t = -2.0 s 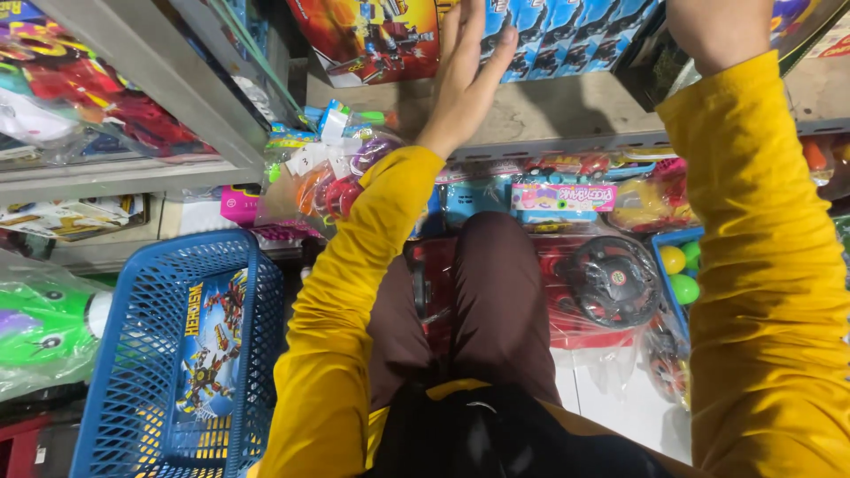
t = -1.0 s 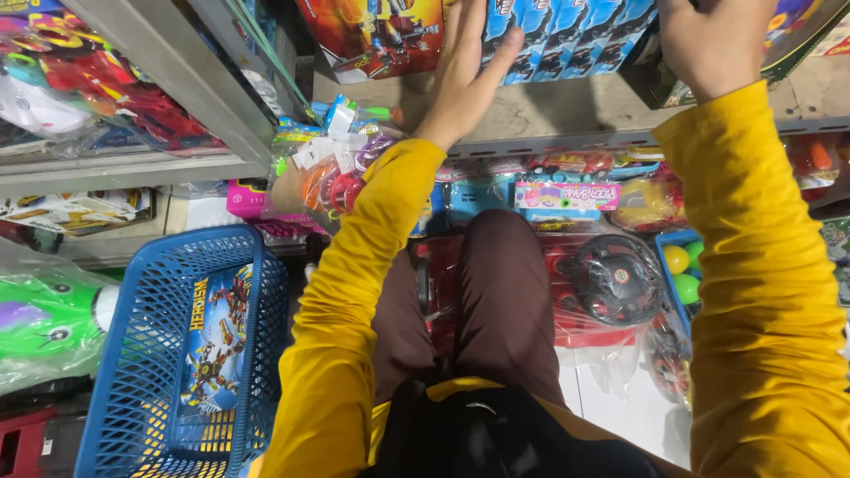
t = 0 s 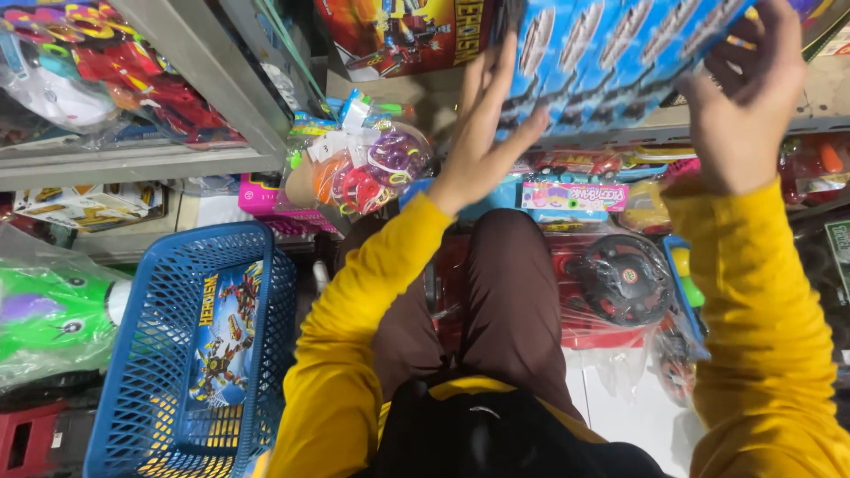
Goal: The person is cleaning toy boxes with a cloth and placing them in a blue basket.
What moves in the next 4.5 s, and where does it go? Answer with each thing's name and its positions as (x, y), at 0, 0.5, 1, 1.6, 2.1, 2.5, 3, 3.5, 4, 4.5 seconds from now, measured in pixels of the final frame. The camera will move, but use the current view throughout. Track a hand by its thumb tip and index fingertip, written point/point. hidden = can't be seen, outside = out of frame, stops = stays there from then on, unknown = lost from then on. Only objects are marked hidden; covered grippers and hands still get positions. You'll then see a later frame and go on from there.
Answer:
stack of blue Super Hero boxes: (608, 60) (613, 75) (650, 92) (651, 89) (656, 114) (673, 156) (651, 247) (492, 320) (432, 339) outside
left hand: (542, 118)/(505, 43) (490, 76)/(490, 28) (513, 128)/(507, 73) (511, 67)/(498, 17) (515, 101)/(509, 49) (508, 175)/(507, 111) (482, 319)/(480, 234) (363, 400)/(379, 334) (247, 383)/(260, 341) outside/(198, 455)
right hand: (684, 82)/(741, 4) (730, 75)/(701, 37) (773, 150)/(729, 95) (753, 98)/(714, 71) (770, 145)/(733, 102) (772, 236)/(738, 181) (732, 364)/(701, 297) (566, 391)/(534, 337) (494, 377)/(466, 352) (324, 420)/(297, 406)

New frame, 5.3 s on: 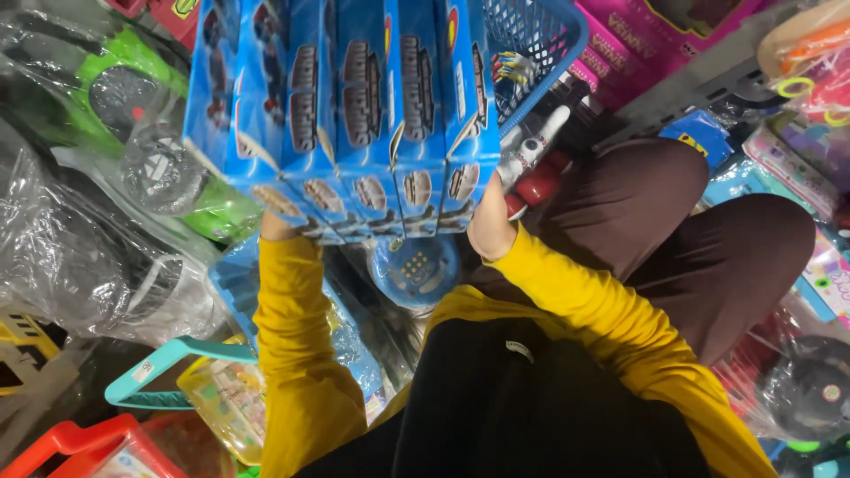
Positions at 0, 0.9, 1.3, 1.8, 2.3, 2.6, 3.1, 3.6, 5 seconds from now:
stack of blue Super Hero boxes: (348, 113) (357, 65) (346, 49) (373, 41) (395, 43) (409, 45) (469, 56) (471, 49) (363, 38)
blue Heroism toy box: (513, 72) (513, 72) (477, 81) hidden hidden hidden hidden hidden (513, 60)
left hand: (306, 148)/(324, 119) (270, 79)/(292, 60) (328, 127)/(280, 98) (325, 139)/(285, 98) (317, 137)/(281, 99) (324, 132)/(283, 87) (336, 146)/(309, 100) (357, 170)/(304, 141) (386, 150)/(369, 114)
right hand: (487, 162)/(461, 143) (467, 70)/(465, 41) (497, 61)/(513, 49) (494, 67)/(492, 66) (487, 42)/(469, 40) (495, 58)/(477, 52) (565, 96)/(545, 81) (580, 93)/(563, 71) outside

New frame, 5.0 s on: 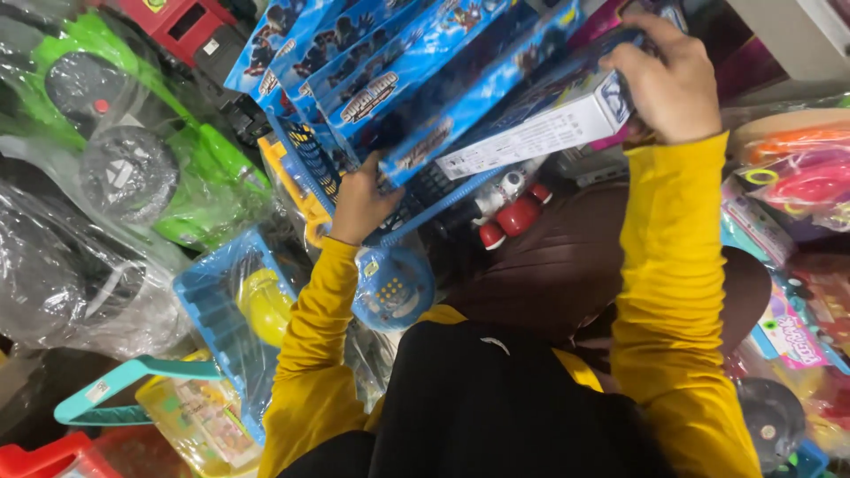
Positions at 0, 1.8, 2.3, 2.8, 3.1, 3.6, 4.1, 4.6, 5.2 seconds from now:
stack of blue Super Hero boxes: (392, 73) (606, 127) stops
blue Heroism toy box: (545, 117) (834, 407) outside outside (821, 439) (808, 367) (771, 395) (748, 400) (758, 363)
left hand: (402, 188)/(389, 149) (668, 317)/(681, 242) (691, 321)/(709, 243) (708, 323)/(731, 241) (671, 343)/(708, 257) (668, 308)/(682, 218) (632, 315)/(669, 244) (619, 320)/(657, 251) (632, 298)/(663, 222)

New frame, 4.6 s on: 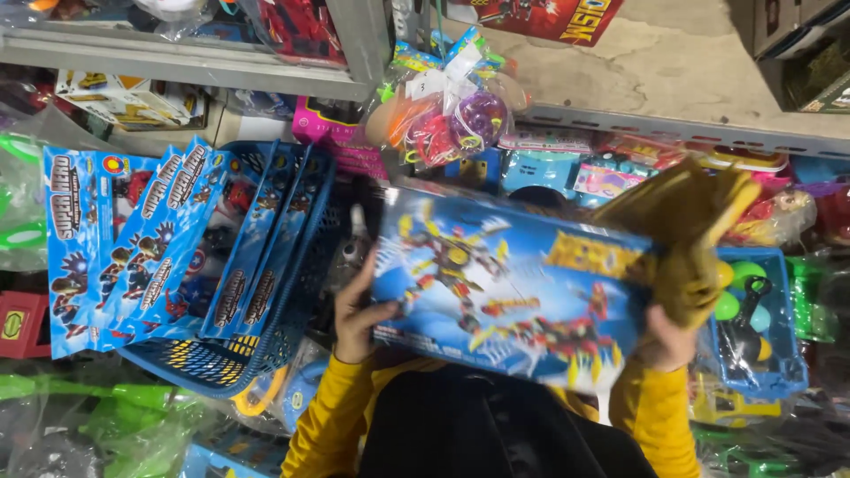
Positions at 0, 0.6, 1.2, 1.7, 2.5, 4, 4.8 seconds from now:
blue Heroism toy box: (511, 285) (494, 259) (497, 254) (484, 247) (488, 245) (500, 256) (505, 286)
mustard yellow cloth: (691, 236) (634, 289) (655, 290) (631, 295) (649, 293) (647, 284) (671, 245)
left hand: (393, 309)/(379, 247) (380, 292)/(363, 229) (380, 300)/(359, 234) (373, 294)/(357, 228) (374, 294)/(366, 229) (380, 300)/(379, 246) (385, 314)/(380, 254)
right hand: (645, 317)/(683, 261) (608, 334)/(635, 272) (636, 333)/(656, 280) (616, 331)/(636, 285) (619, 324)/(625, 293) (613, 324)/(654, 270) (617, 310)/(674, 251)

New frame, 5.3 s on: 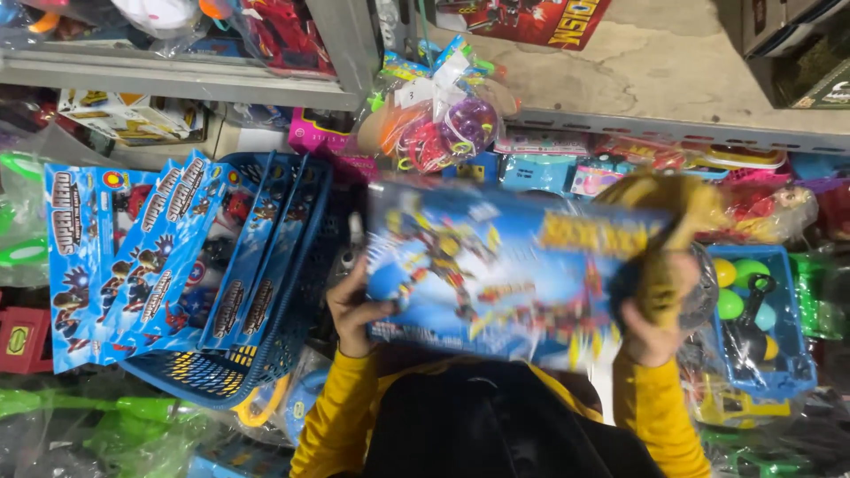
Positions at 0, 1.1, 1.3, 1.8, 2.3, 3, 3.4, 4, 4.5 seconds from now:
blue Heroism toy box: (511, 272) (514, 221) (558, 274) (536, 241) (516, 224) (554, 273) (555, 277) (495, 241) (526, 293)
mustard yellow cloth: (668, 246) (595, 277) (703, 234) (632, 279) (600, 308) (670, 281) (690, 274) (579, 306) (657, 265)
left hand: (384, 311)/(374, 255) (433, 286)/(420, 211) (473, 328)/(473, 237) (455, 317)/(449, 223) (440, 300)/(430, 214) (471, 328)/(474, 241) (470, 333)/(480, 251) (427, 307)/(414, 229) (440, 345)/(440, 270)
right hand: (635, 304)/(692, 254) (563, 312)/(618, 252) (638, 280)/(687, 235) (587, 315)/(632, 268) (551, 330)/(608, 266) (597, 300)/(677, 261) (614, 305)/(659, 275) (544, 331)/(589, 273) (602, 295)/(652, 254)

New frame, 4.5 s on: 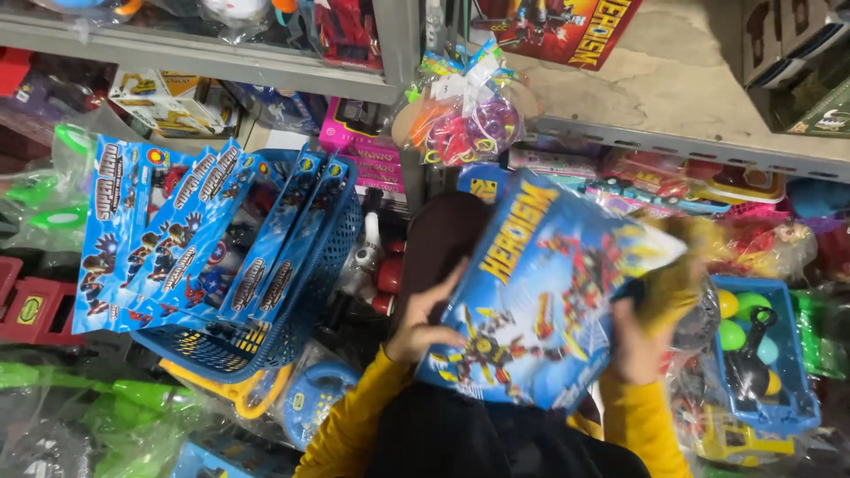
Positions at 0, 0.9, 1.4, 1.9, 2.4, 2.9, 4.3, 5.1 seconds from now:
blue Heroism toy box: (545, 292) (538, 274) (530, 235) (536, 267) (552, 281) (547, 257) (523, 273) (497, 251)
mustard yellow cloth: (675, 276) (660, 268) (609, 278) (633, 295) (694, 250) (657, 281) (688, 269) (638, 290)
left hand: (457, 337)/(461, 265) (455, 324)/(461, 249) (452, 299)/(450, 225) (449, 311)/(443, 234) (459, 336)/(463, 260) (459, 315)/(460, 238) (436, 278)/(416, 221) (412, 273)/(393, 215)
right hand: (618, 302)/(670, 266) (607, 294)/(638, 264) (576, 310)/(635, 262) (586, 311)/(639, 268) (620, 292)/(652, 259) (602, 297)/(633, 268) (650, 313)/(671, 275) (628, 325)/(627, 303)

